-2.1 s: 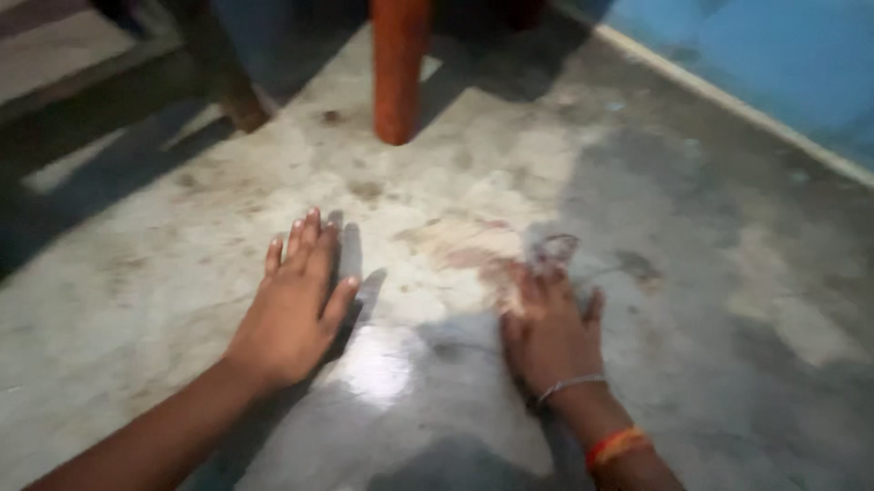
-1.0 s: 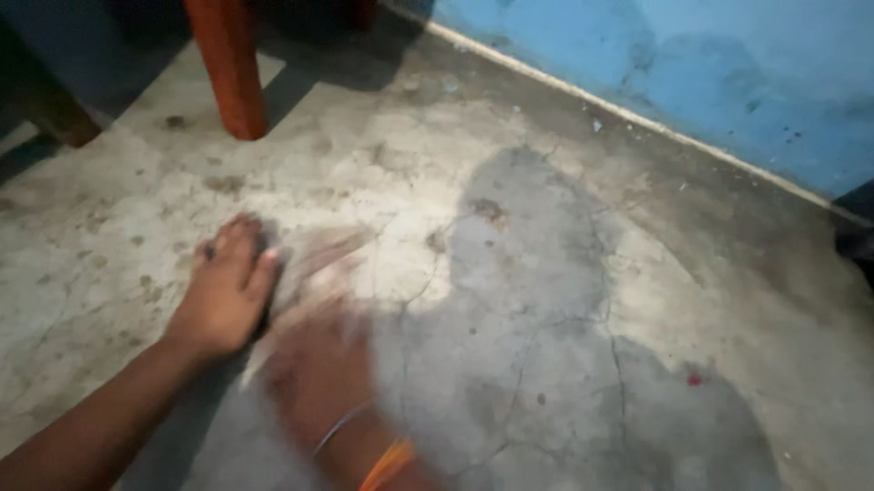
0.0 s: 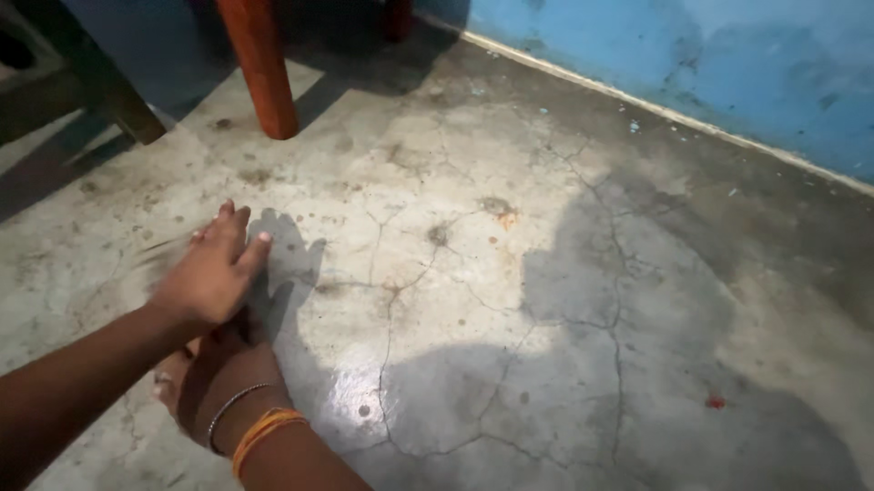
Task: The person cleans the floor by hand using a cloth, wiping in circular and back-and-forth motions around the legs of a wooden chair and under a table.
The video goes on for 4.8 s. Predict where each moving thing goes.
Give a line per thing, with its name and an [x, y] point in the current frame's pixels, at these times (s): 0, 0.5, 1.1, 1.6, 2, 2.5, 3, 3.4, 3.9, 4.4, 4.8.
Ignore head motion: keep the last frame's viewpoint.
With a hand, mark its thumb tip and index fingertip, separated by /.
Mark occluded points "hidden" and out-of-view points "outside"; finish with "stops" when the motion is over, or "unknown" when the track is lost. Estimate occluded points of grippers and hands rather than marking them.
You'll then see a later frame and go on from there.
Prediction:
beige cleaning rag: [175, 357] [348, 218] [510, 180] [476, 115] [540, 72] [553, 81] [471, 112] [576, 140] [389, 204] [475, 162] [274, 209]
left hand: [263, 238]/[237, 209] [260, 250]/[243, 211] [443, 226]/[422, 188] [478, 158]/[455, 129] [486, 164]/[463, 130] [480, 162]/[457, 130] [472, 150]/[448, 123] [468, 143]/[451, 120] [343, 214]/[325, 192] [260, 247]/[231, 210] [253, 250]/[222, 214]
right hand: [167, 395]/[173, 331] [331, 268]/[347, 227] [515, 211]/[518, 179] [471, 153]/[464, 122] [503, 86]/[526, 66] [549, 101]/[557, 80] [466, 174]/[460, 141] [570, 172]/[584, 142] [359, 279]/[360, 244] [431, 192]/[448, 155] [307, 266]/[287, 228]

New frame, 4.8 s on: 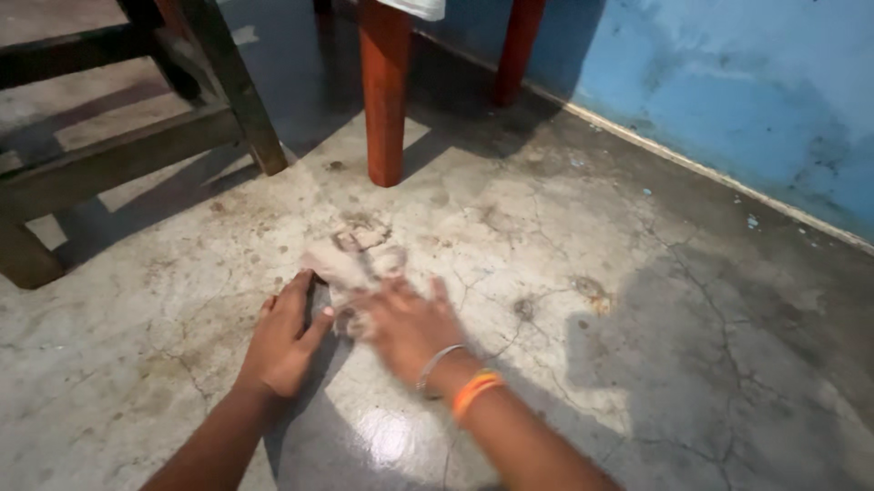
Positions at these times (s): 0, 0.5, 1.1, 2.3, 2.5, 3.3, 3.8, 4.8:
beige cleaning rag: [355, 273] [496, 249] [361, 431] [382, 180] [357, 182] [352, 307] [347, 256] [358, 243]
left hand: [329, 311]/[307, 271] [329, 307]/[311, 272] [312, 310]/[321, 294] [340, 120]/[369, 115] [282, 103]/[295, 108] [301, 294]/[294, 260] [299, 268]/[287, 235] [301, 263]/[287, 229]
right hand: [376, 334]/[363, 292] [455, 290]/[476, 252] [344, 400]/[353, 325] [433, 61]/[443, 94] [433, 32]/[447, 56] [334, 345]/[374, 285] [336, 285]/[346, 232] [350, 259]/[374, 222]

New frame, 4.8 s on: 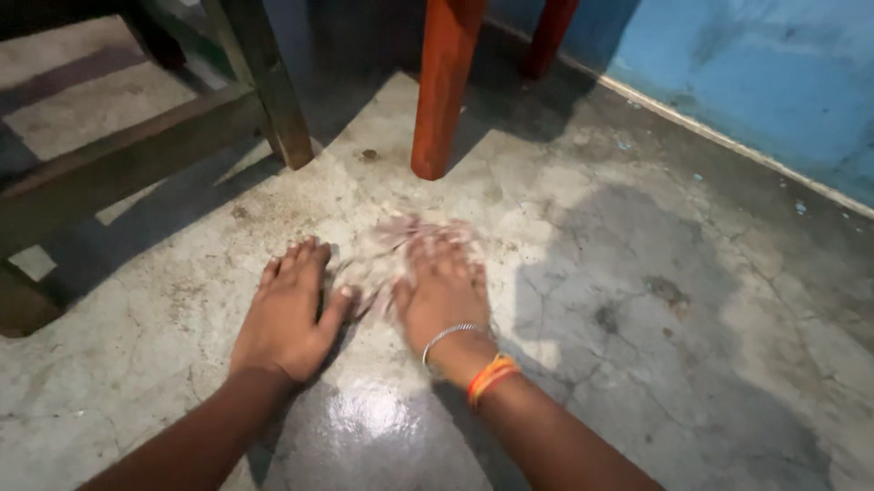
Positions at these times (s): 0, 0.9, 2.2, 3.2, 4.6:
beige cleaning rag: [406, 259] [390, 351] [430, 255] [400, 261] [392, 284]
left hand: [346, 289]/[321, 246] [335, 301]/[320, 265] [344, 319]/[325, 282] [348, 321]/[321, 276] [315, 317]/[308, 283]
right hand: [399, 280]/[422, 233] [397, 400]/[396, 331] [417, 290]/[423, 240] [357, 322]/[356, 275] [394, 311]/[403, 261]

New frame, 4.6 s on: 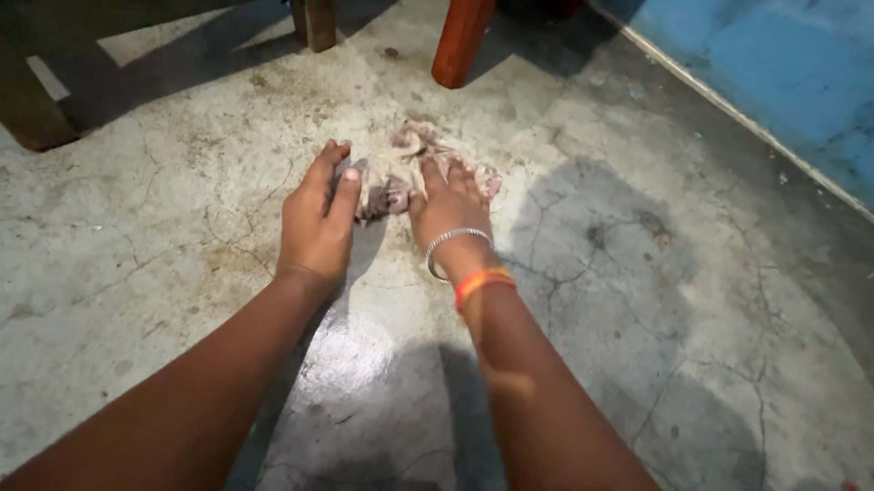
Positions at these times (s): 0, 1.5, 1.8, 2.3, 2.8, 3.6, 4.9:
beige cleaning rag: [417, 173] [379, 147] [383, 141] [384, 108] [365, 118] [330, 107] [330, 155]
left hand: [352, 175]/[346, 148] [347, 174]/[331, 142] [357, 176]/[336, 139] [362, 177]/[331, 130] [357, 165]/[319, 119] [302, 153]/[276, 117] [291, 148]/[269, 115]
right hand: [415, 197]/[429, 155] [352, 205]/[353, 150] [364, 197]/[359, 147] [343, 148]/[350, 103] [362, 160]/[360, 117] [343, 148]/[335, 104] [325, 219]/[330, 163]

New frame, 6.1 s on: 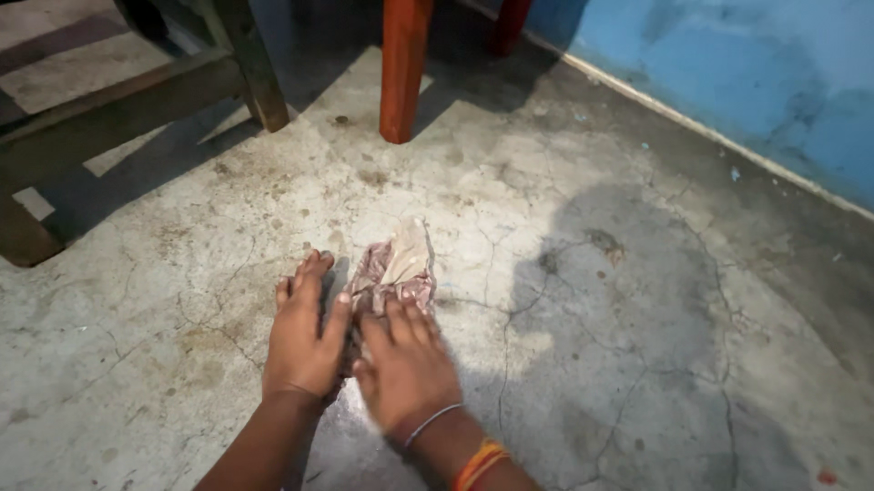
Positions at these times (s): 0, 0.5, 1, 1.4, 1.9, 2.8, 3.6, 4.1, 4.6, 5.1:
beige cleaning rag: [393, 280] [481, 255] [391, 283] [409, 253] [355, 228] [283, 184] [299, 143] [372, 246] [441, 234] [352, 289]
left hand: [343, 297]/[329, 259] [346, 295]/[330, 260] [325, 294]/[310, 256] [328, 288]/[310, 253] [335, 279]/[317, 245] [240, 196]/[218, 117] [281, 158]/[264, 123] [280, 175]/[278, 152] [301, 207]/[296, 180] [298, 217]/[299, 197]
right hand: [364, 364]/[369, 307] [450, 286]/[478, 244] [350, 369]/[358, 305] [413, 281]/[428, 229] [346, 282]/[336, 236] [291, 216]/[287, 174] [297, 204]/[295, 167] [393, 296]/[388, 237] [398, 271]/[438, 223] [378, 309]/[376, 247]

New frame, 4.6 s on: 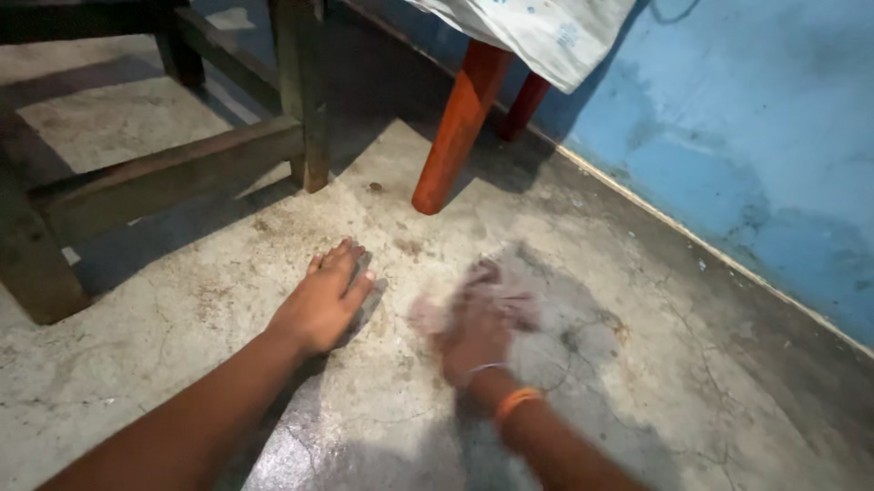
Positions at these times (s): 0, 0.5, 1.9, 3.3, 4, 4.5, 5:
beige cleaning rag: [475, 303] [407, 354] [322, 425] [425, 320] [405, 339] [393, 434] [428, 373]
left hand: [366, 275]/[355, 248] [364, 284]/[356, 263] [352, 344]/[338, 296] [380, 299]/[364, 267] [363, 318]/[354, 297] [404, 365]/[391, 313] [369, 373]/[349, 331]
right hand: [435, 335]/[470, 292] [429, 374]/[431, 315] outside/[296, 466] [439, 276]/[459, 260] [341, 404]/[394, 338] [410, 466]/[409, 406] [386, 437]/[402, 377]

